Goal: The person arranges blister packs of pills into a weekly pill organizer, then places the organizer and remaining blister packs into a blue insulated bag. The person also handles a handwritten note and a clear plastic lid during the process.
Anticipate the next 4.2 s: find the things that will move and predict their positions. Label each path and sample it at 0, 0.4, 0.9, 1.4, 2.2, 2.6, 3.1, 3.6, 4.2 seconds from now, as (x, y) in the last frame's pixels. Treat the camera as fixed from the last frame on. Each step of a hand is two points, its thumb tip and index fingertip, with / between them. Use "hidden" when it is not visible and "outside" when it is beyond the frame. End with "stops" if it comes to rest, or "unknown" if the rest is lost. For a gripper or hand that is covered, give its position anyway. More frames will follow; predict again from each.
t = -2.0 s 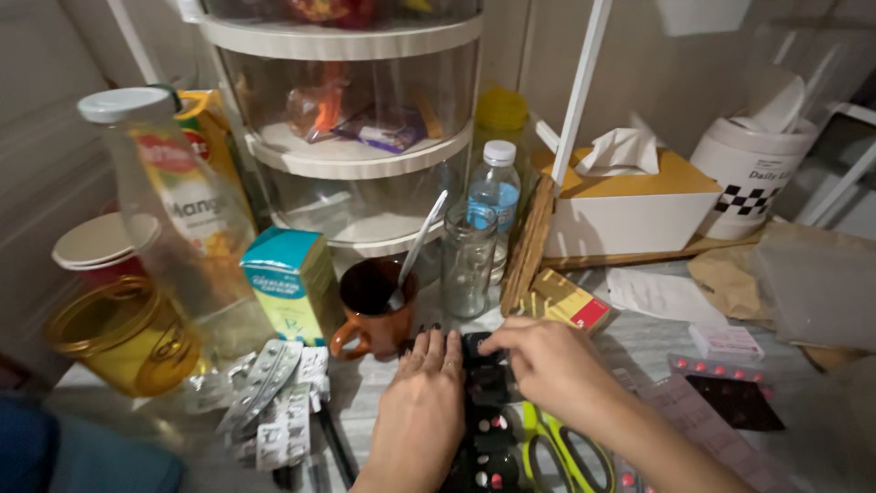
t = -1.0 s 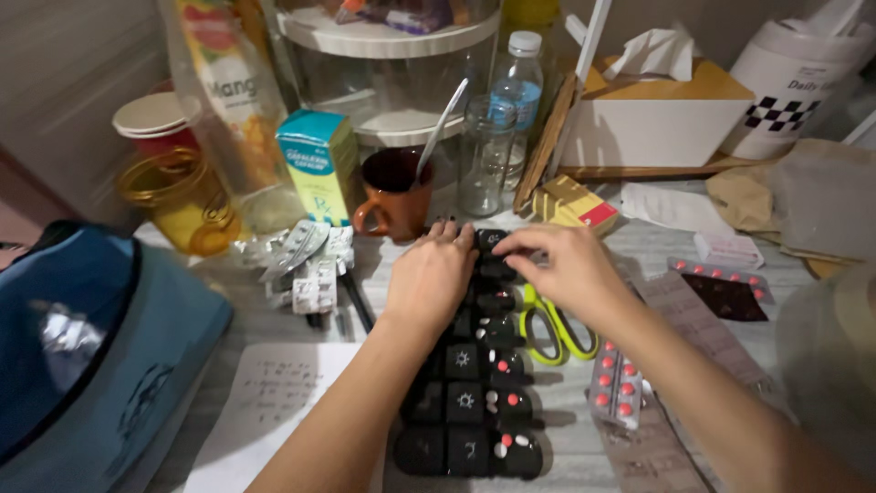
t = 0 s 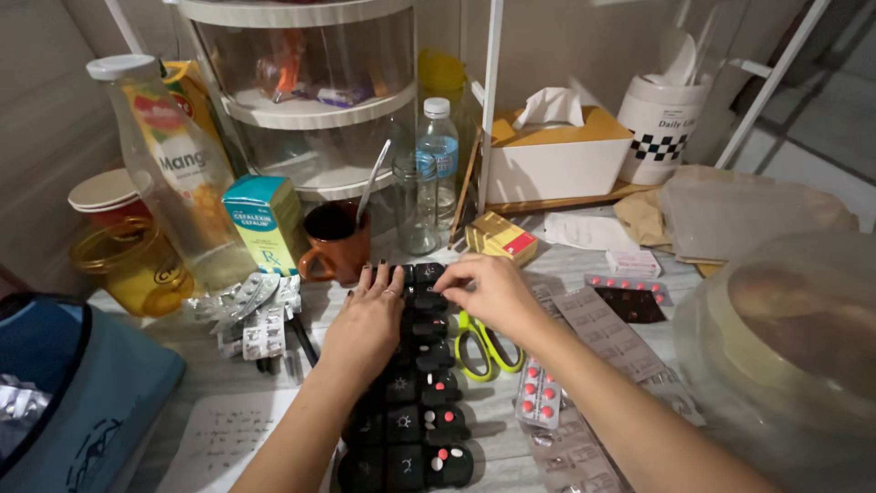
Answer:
black daily pill box (Tuesday): (408, 300) (409, 298) (405, 301) (397, 297) (389, 304) stops
black daily pill box (Friday): (401, 388) (401, 388) (401, 388) (401, 388) (401, 388) (410, 389) (413, 383) (410, 367) (398, 382)
black daily pill box (Saturday): (402, 425) (402, 425) (402, 425) (402, 425) (402, 425) (402, 425) (409, 426) (409, 408) (406, 418)
green-handled scissors: (482, 340) (482, 340) (482, 340) (488, 323) (464, 334) stops
left hand: (398, 303)/(395, 269) (407, 306)/(399, 269) (398, 305)/(389, 270) (390, 304)/(383, 272) (414, 320)/(391, 279) (404, 346)/(378, 298) (408, 343)/(373, 296) (412, 325)/(376, 277) (400, 397)/(362, 348)
right hand: (447, 294)/(441, 285) (469, 291)/(439, 293) (476, 322)/(447, 327) (494, 341)/(485, 314) (458, 362)/(434, 360) (448, 387)/(432, 380) (458, 418)/(445, 402) (464, 403)/(440, 401) outside

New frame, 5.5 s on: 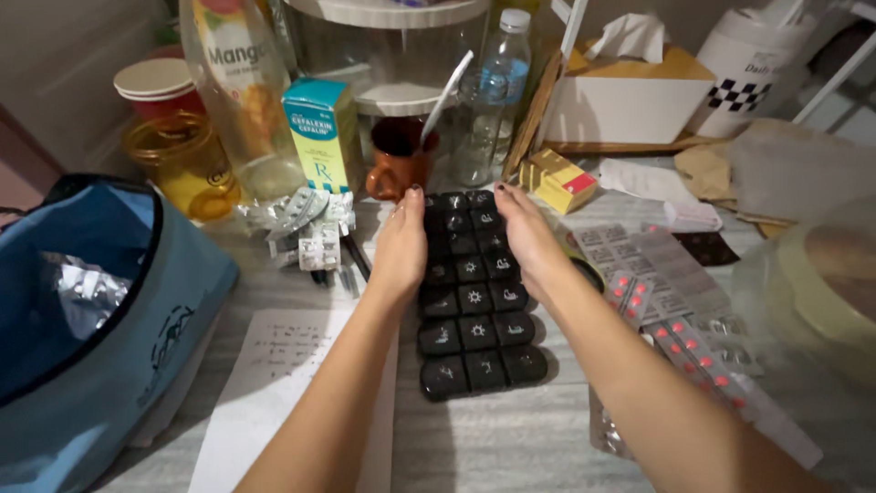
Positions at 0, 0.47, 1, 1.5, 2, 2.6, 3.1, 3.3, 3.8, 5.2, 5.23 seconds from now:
black daily pill box (Monday): (456, 201) (458, 212) (455, 202) (454, 208) (455, 219) (470, 216) (447, 203) stops
black daily pill box (Tuesday): (458, 222) (461, 230) (460, 225) (456, 229) (461, 234) (468, 240) (451, 226) stops
black daily pill box (Friday): (474, 297) (470, 309) (469, 308) (467, 313) (472, 329) hidden hidden hidden hidden hidden hidden
black daily pill box (Saturday): (476, 333) (474, 344) (475, 345) (471, 347) (483, 364) hidden hidden hidden hidden hidden hidden
black daily pill box (Sunday): (483, 371) (480, 385) (478, 387) (478, 390) (485, 406) hidden hidden hidden hidden hidden hidden
clear plastic organizer case: (801, 175) (801, 175) (801, 175) (801, 175) (801, 175) hidden hidden hidden hidden (806, 115) (804, 119)
left hand: (412, 191)/(414, 192) (463, 229)/(417, 203) (496, 254)/(451, 204) (509, 238)/(475, 196) (490, 226)/(476, 207) (393, 238)/(393, 235) (440, 285)/(433, 252) (457, 289)/(446, 256) (460, 285)/(450, 251) (772, 111)/(705, 96) (774, 121)/(706, 98)
right hand: (500, 191)/(487, 182) (498, 212)/(496, 195) (511, 206)/(513, 189) (530, 260)/(538, 226) (504, 211)/(501, 189) (436, 238)/(433, 213) (461, 266)/(456, 234) (480, 263)/(473, 232) (478, 265)/(472, 233) (873, 114)/(866, 105) outside/(871, 111)

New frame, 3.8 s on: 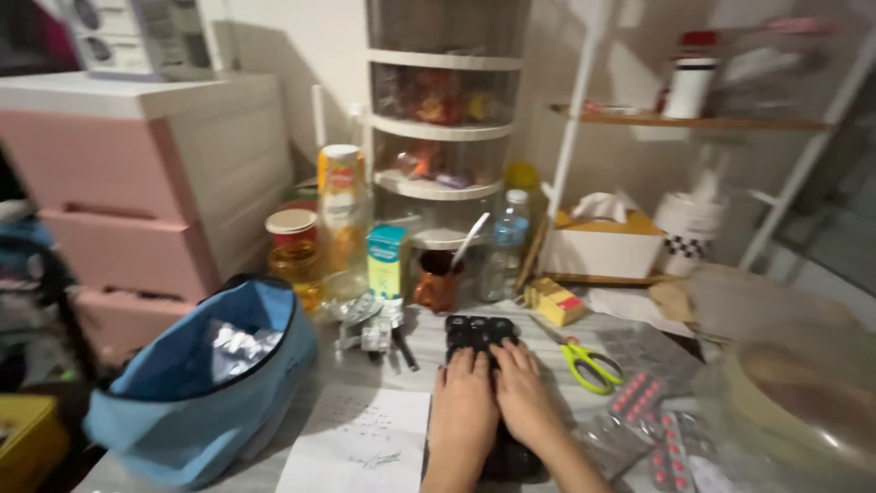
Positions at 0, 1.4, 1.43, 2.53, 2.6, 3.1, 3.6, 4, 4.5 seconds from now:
green-handled scissors: (584, 360) (584, 360) (584, 360) (584, 360) (584, 360) (584, 360) (584, 360) (584, 360) (595, 345)
clear plastic organizer case: hidden (738, 269) (738, 271) (733, 233) (699, 242) (558, 283) (496, 307) (488, 306) (523, 320)
pile of pill blister packs: (646, 411) (646, 411) (646, 411) (646, 411) (646, 411) (646, 411) (646, 411) (663, 403) (669, 417)
left hand: (489, 377)/(482, 353) (713, 267)/(665, 256) (717, 274)/(667, 258) (699, 242)/(664, 249) (676, 243)/(646, 255) (545, 289)/(482, 284) (455, 320)/(444, 323) (456, 321)/(448, 326) (516, 337)/(490, 343)
right hand: (503, 371)/(498, 346) (757, 269)/(760, 264) (765, 273)/(765, 268) (777, 302)/(747, 300) (763, 291)/(730, 295) (605, 322)/(595, 326) (535, 345)/(546, 337) (594, 414)/(610, 384) (587, 389)/(603, 353)

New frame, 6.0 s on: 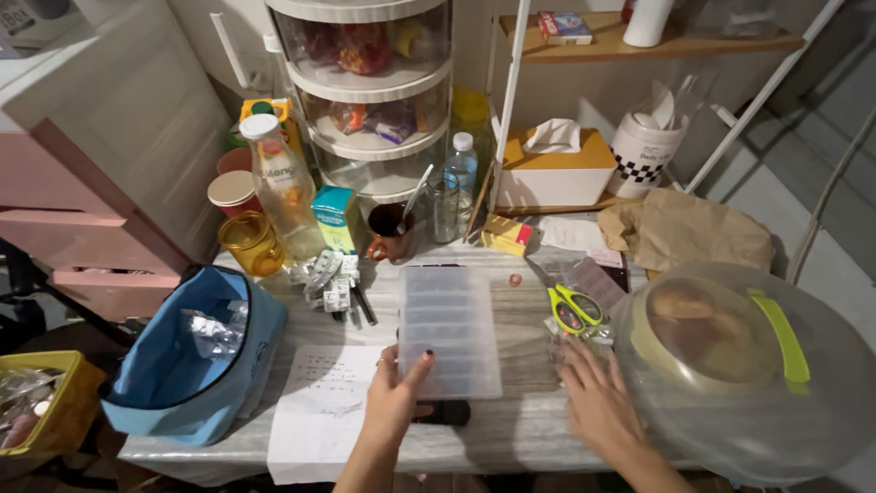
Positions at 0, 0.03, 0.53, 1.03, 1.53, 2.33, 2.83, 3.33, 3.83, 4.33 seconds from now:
clear plastic organizer case: (449, 331) (453, 331) (515, 316) (517, 315) (528, 324) (547, 325) (526, 337) (490, 384) (489, 396) (488, 373)
pile of pill blister packs: (582, 342) (581, 342) (602, 346) stops
left hand: (425, 357)/(407, 348) (429, 357)/(412, 349) (462, 327)/(458, 308) (530, 384)/(493, 275) (541, 366)/(518, 292) (509, 255)/(512, 249) (486, 275)/(485, 269) (415, 337)/(422, 309) (419, 355)/(420, 343) (417, 337)/(418, 331)
right hand: (571, 396)/(558, 364) (567, 395)/(558, 363) (541, 334)/(551, 321) (554, 340)/(541, 339) (578, 341)/(526, 319) (567, 387)/(567, 367) (589, 377)/(583, 360) (556, 350)/(545, 338) (543, 352)/(547, 321) (483, 282)/(478, 270)

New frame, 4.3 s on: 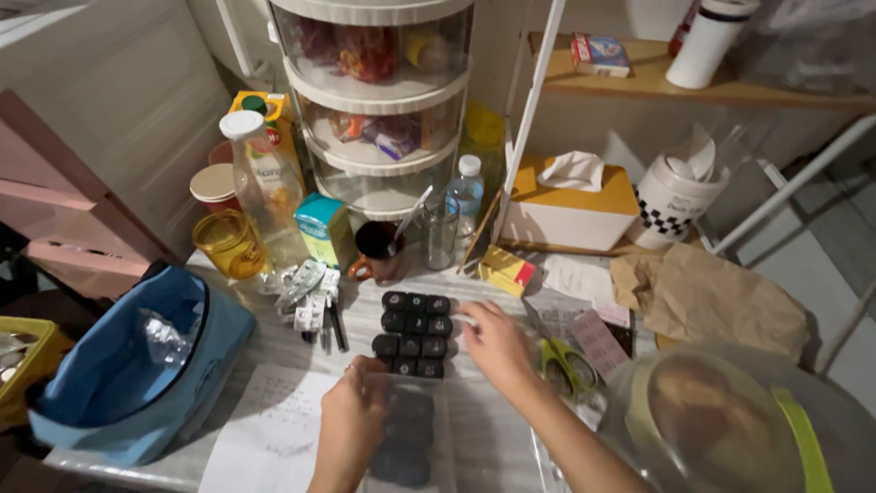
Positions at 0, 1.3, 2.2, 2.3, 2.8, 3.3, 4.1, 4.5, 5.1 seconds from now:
black daily pill box (Monday): (416, 303) (416, 303) (424, 295) (436, 307) (488, 352) (478, 359) (447, 377) (455, 369) (455, 369)
clear plastic organizer case: (452, 431) (439, 400) (432, 443) stops
left hand: (378, 382)/(381, 373) (380, 317)/(384, 313) (398, 323)/(376, 281) (408, 312)/(389, 270) (457, 352)/(456, 334) (446, 359)/(441, 344) (420, 397)/(412, 379) (323, 429)/(286, 411) (331, 481)/(295, 458)
right hand: (465, 326)/(462, 311) (485, 392)/(485, 363) (452, 308)/(450, 289) (466, 316)/(463, 294) (512, 367)/(517, 343) (508, 371)/(510, 355) (473, 376)/(476, 355) (442, 319)/(447, 303) (439, 333)/(442, 312)

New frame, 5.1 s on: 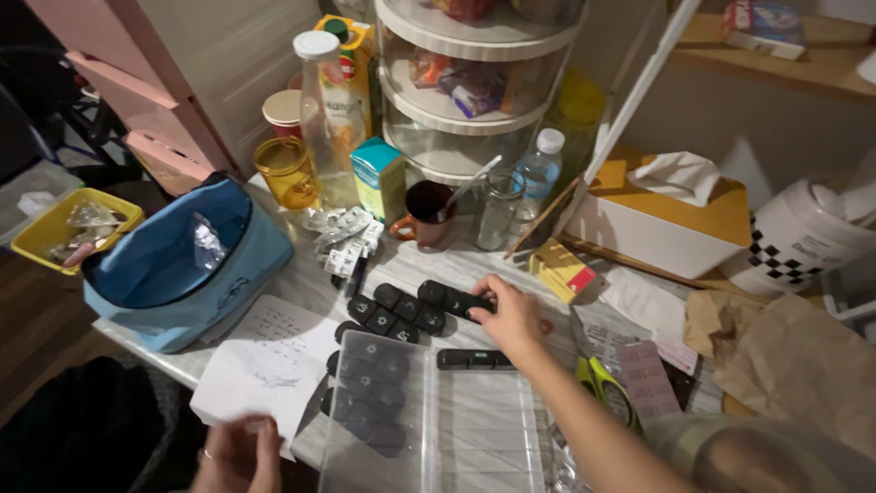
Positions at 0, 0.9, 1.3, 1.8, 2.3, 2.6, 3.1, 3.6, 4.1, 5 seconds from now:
black daily pill box (Tuesday): (456, 301) (480, 375) stops
black daily pill box (Wednesday): (409, 308) (409, 308) (418, 307) (490, 381) (486, 391) (477, 391) stops
black daily pill box (Thursday): (383, 320) (383, 320) (383, 320) (383, 320) (383, 320) (390, 320) (437, 294) (492, 365) (493, 415) (464, 409)
left hand: (319, 426)/(292, 393) (449, 388)/(453, 365) (392, 305)/(389, 282) (448, 400)/(449, 361) (436, 390)/(438, 370) (378, 298)/(386, 298) (427, 297)/(436, 274) (453, 379)/(448, 350) (446, 424)/(445, 405) (370, 322)/(347, 316)
right hand: (470, 314)/(479, 292) (505, 384)/(515, 376) (432, 322)/(442, 302) (525, 398)/(534, 370) (521, 405)/(529, 388) (512, 367)/(516, 356) (468, 319)/(476, 287) (525, 383)/(536, 348) (523, 425)/(534, 398) (465, 353)/(460, 342)

